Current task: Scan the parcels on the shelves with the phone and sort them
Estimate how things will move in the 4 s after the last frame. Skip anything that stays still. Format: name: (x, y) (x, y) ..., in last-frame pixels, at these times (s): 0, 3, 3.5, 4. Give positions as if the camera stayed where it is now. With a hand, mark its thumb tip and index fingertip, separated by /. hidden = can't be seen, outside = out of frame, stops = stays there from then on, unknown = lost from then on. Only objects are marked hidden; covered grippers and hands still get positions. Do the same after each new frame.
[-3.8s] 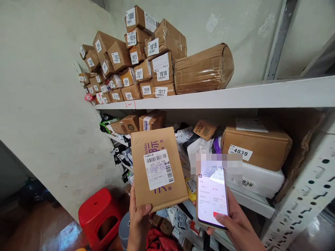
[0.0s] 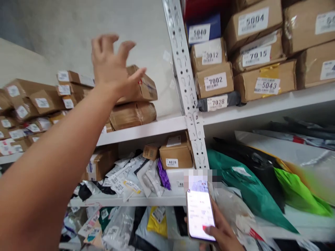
smartphone: (200, 209) (157, 229) (150, 245) (154, 246)
cardboard box with blue-and-white tape: (99, 165) (100, 243) (109, 239) (107, 228)
right hand: (206, 223)/(202, 193) (161, 229)/(152, 229) (145, 238)/(142, 230) (149, 250)/(153, 231)

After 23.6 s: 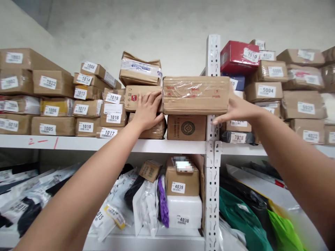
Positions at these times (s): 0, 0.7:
flat taped cardboard box: (193, 94) (184, 101)

